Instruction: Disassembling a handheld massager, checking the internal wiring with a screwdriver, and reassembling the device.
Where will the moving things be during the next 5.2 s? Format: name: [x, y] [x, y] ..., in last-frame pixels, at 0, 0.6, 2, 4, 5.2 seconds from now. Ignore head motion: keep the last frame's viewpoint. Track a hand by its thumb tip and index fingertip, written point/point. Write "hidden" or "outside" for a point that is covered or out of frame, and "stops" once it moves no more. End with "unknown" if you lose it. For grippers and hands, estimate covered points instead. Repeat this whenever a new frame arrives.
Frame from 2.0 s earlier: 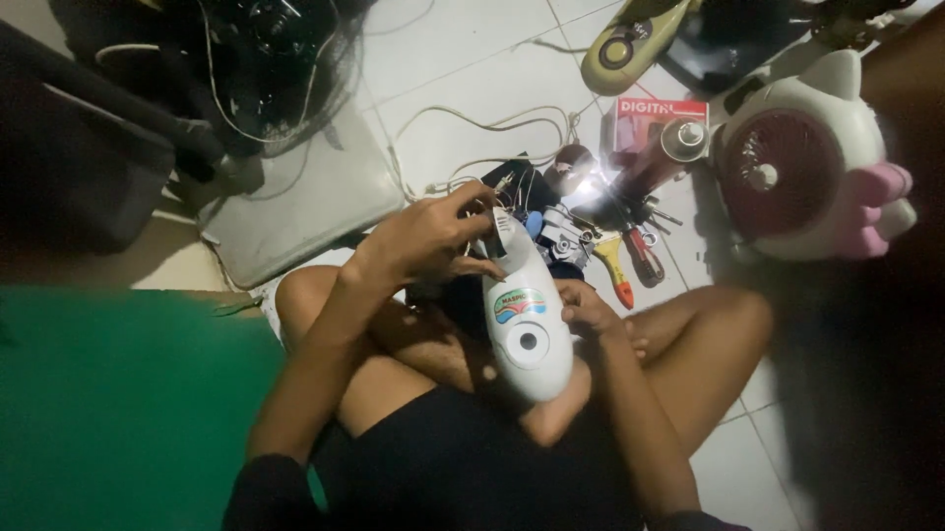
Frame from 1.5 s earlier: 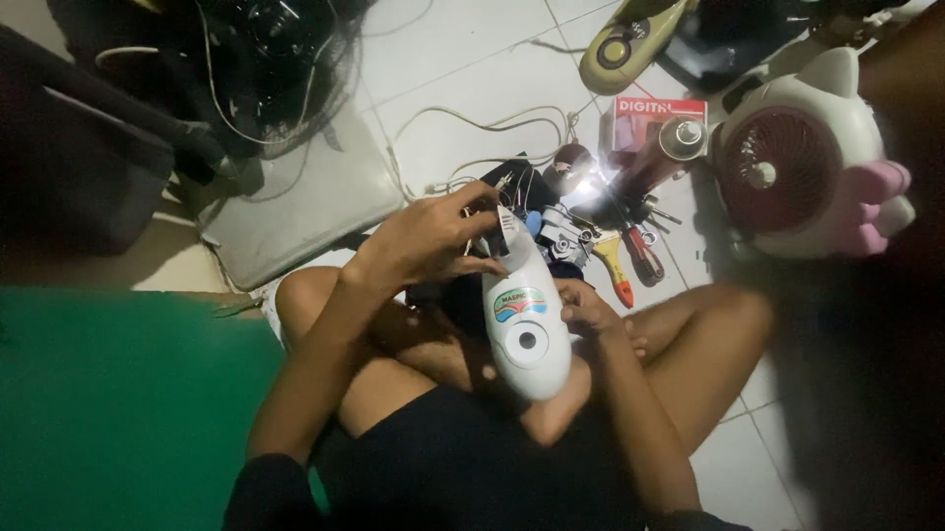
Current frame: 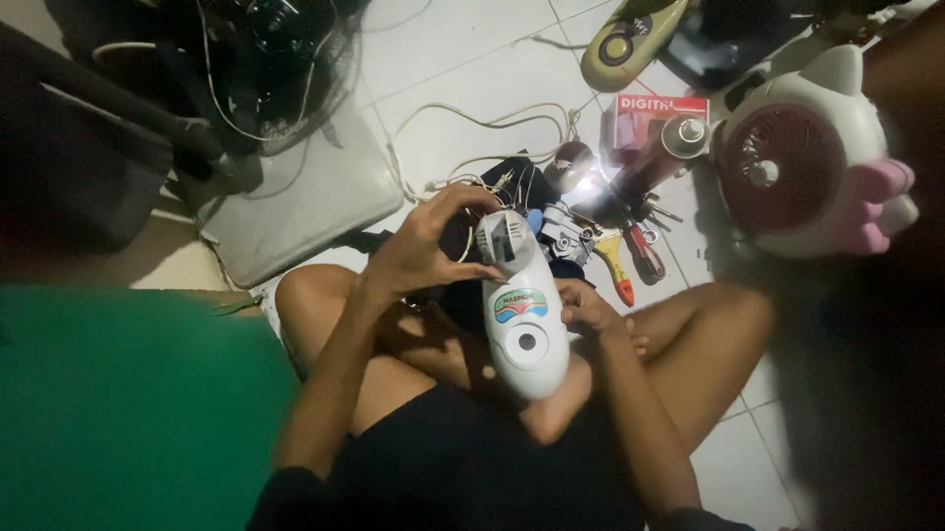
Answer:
white plastic massager housing: [523, 310] [500, 288] [492, 292] stops
small dark navy cloth: hidden [551, 314] [553, 282] [537, 302] [481, 220]
left hand: [501, 277]/[495, 199] [504, 251]/[482, 200] [494, 256]/[475, 215] [526, 324]/[546, 327] [478, 221]/[473, 198]
right hand: [559, 312]/[535, 292] [544, 272]/[533, 264] [547, 280]/[561, 276] [541, 298]/[531, 284] [487, 221]/[487, 199]

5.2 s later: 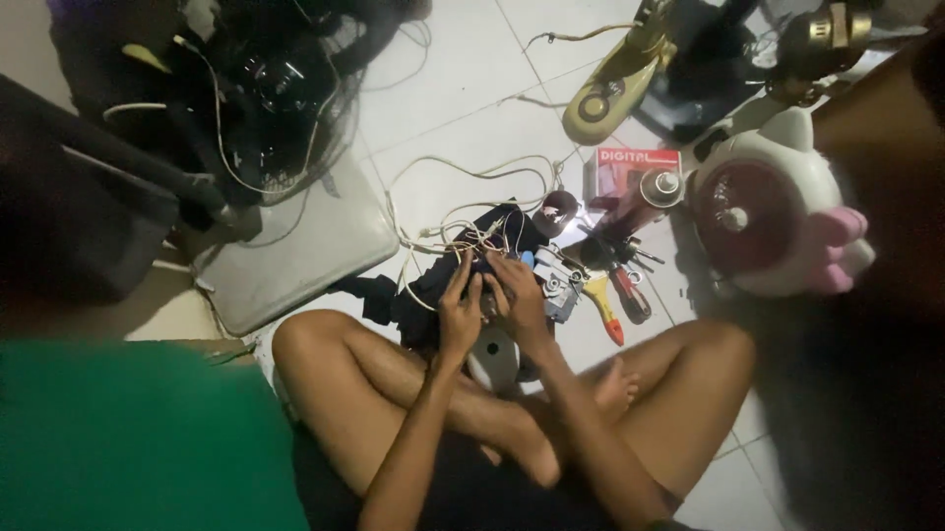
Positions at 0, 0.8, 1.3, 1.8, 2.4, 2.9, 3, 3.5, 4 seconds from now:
left hand: [479, 278]/[473, 256] [476, 278]/[465, 277] [467, 269]/[470, 259] [479, 272]/[472, 261] [473, 268]/[472, 257] [467, 268]/[466, 259] stops
right hand: [487, 278]/[487, 257] [483, 278]/[489, 257] [481, 266]/[479, 259] [490, 256]/[487, 262] [483, 255]/[482, 258] [484, 250]/[483, 250] [481, 252]/[480, 252] [479, 258]/[480, 253] [500, 255]/[495, 251]

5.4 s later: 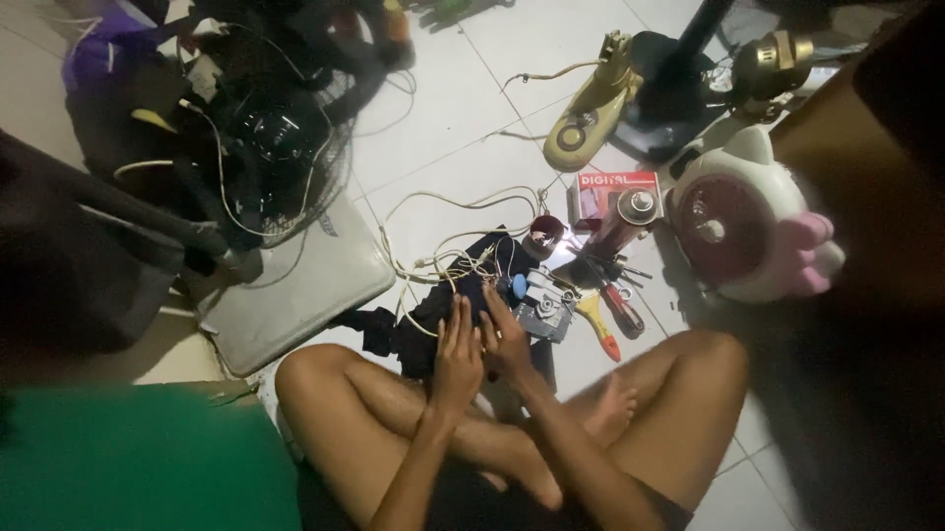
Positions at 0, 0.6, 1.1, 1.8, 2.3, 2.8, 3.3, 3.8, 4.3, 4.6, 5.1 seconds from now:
small dark navy cloth: [472, 296] [472, 312] [473, 315] [476, 309] [480, 311] [478, 311] [474, 313] [472, 316] stops
left hand: [477, 331]/[468, 298] [466, 312]/[463, 306] [459, 310]/[464, 305] [459, 311]/[464, 307] [471, 310]/[464, 299] [467, 305]/[465, 291] [456, 314]/[461, 299] stops
right hand: [483, 316]/[483, 291] [484, 311]/[484, 304] [489, 308]/[478, 302] [498, 304]/[487, 294] [495, 307]/[487, 294] [480, 306]/[481, 292] [487, 307]/[482, 302] [492, 307]/[483, 305] [496, 302]/[486, 307] [494, 306]/[485, 310] [496, 310]/[485, 305]

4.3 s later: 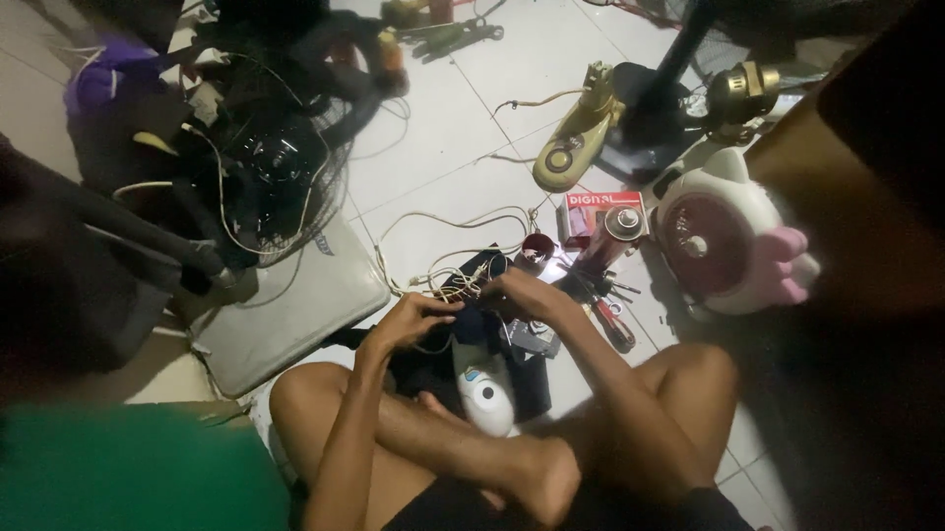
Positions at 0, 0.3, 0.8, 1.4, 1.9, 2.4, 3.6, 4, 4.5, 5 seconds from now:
small dark navy cloth: [471, 324] [473, 326] [467, 326] [479, 372] [466, 324] [463, 318] [468, 321] [467, 318] [466, 332] [468, 332]
left hand: [451, 323]/[460, 310] [453, 323]/[461, 312] [449, 319]/[455, 309] [460, 372]/[465, 366] [453, 331]/[451, 327] [457, 320]/[453, 303] [456, 307]/[461, 301] [453, 302]/[456, 303] [444, 321]/[453, 322] [448, 342]/[451, 340]
right hand: [493, 309]/[483, 313] [491, 312]/[482, 317] [492, 317]/[482, 312] [494, 364]/[488, 353] [482, 320]/[480, 307] [473, 321]/[467, 302] [487, 321]/[476, 303] [488, 321]/[474, 306] [487, 315]/[472, 311] [480, 362]/[483, 333]

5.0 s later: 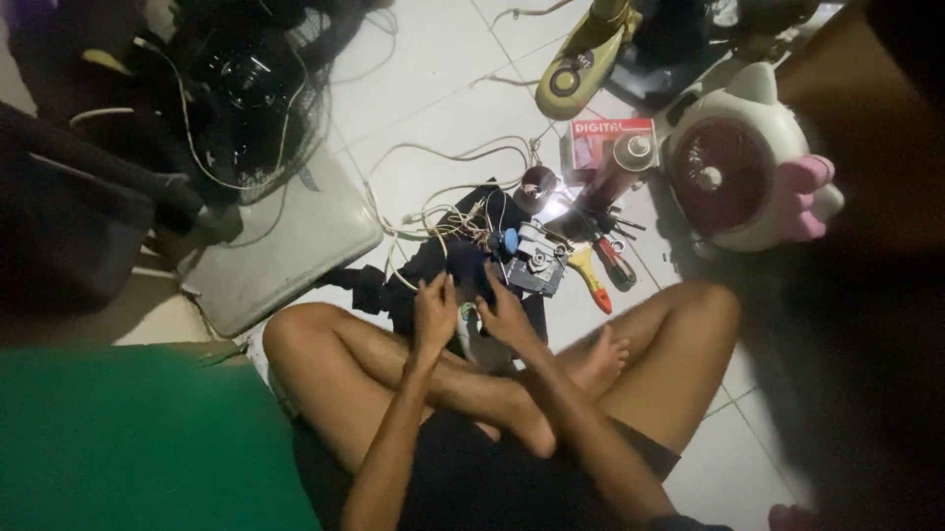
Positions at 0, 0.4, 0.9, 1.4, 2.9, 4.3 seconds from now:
white plastic massager housing: [475, 327] [483, 311] stops
small dark navy cloth: [470, 271] [514, 288] [546, 282] [481, 291] hidden hidden
left hand: [448, 282]/[452, 279] [467, 306]/[468, 304] [451, 223]/[462, 223] [461, 194]/[485, 191] [489, 210]/[486, 182] [481, 209]/[481, 180]
right hand: [482, 301]/[486, 272] [551, 275]/[545, 270] [538, 244]/[533, 248] [491, 251]/[479, 241] [499, 215]/[469, 215] [472, 207]/[471, 222]

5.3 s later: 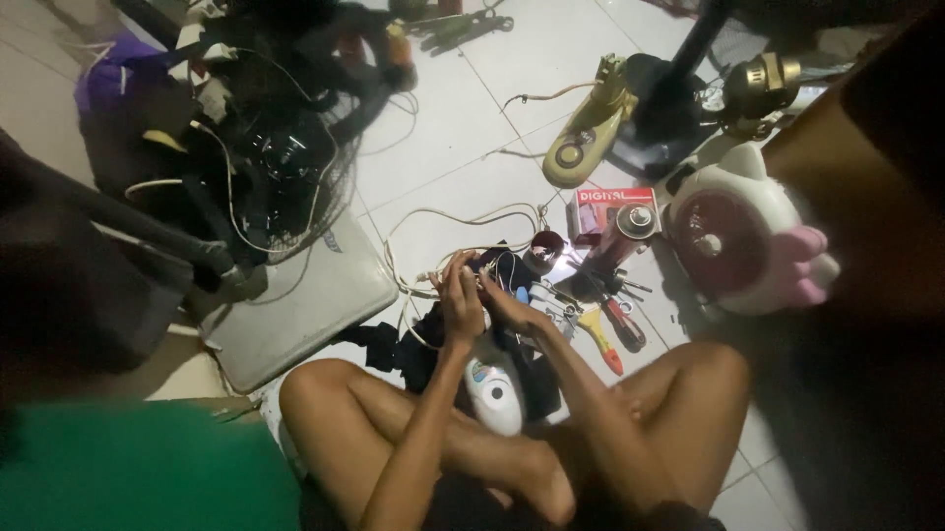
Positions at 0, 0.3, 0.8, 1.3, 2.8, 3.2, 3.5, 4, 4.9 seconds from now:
white plastic massager housing: [492, 376] [492, 374] [494, 380] [503, 375] [513, 369] [503, 375] [505, 368] [495, 373] [494, 373]
left hand: [467, 267]/[476, 254] [477, 269]/[483, 254] [490, 272]/[488, 258] [489, 271]/[482, 253] [484, 340]/[488, 315] [485, 347]/[486, 327] [506, 380]/[505, 369] [514, 358]/[498, 350] [522, 354]/[498, 326]
right hand: [481, 265]/[467, 280] [470, 274]/[450, 290] [475, 280]/[464, 281] [519, 306]/[517, 295] [505, 388]/[513, 358] [507, 390]/[513, 356] [515, 381]/[510, 354] stops

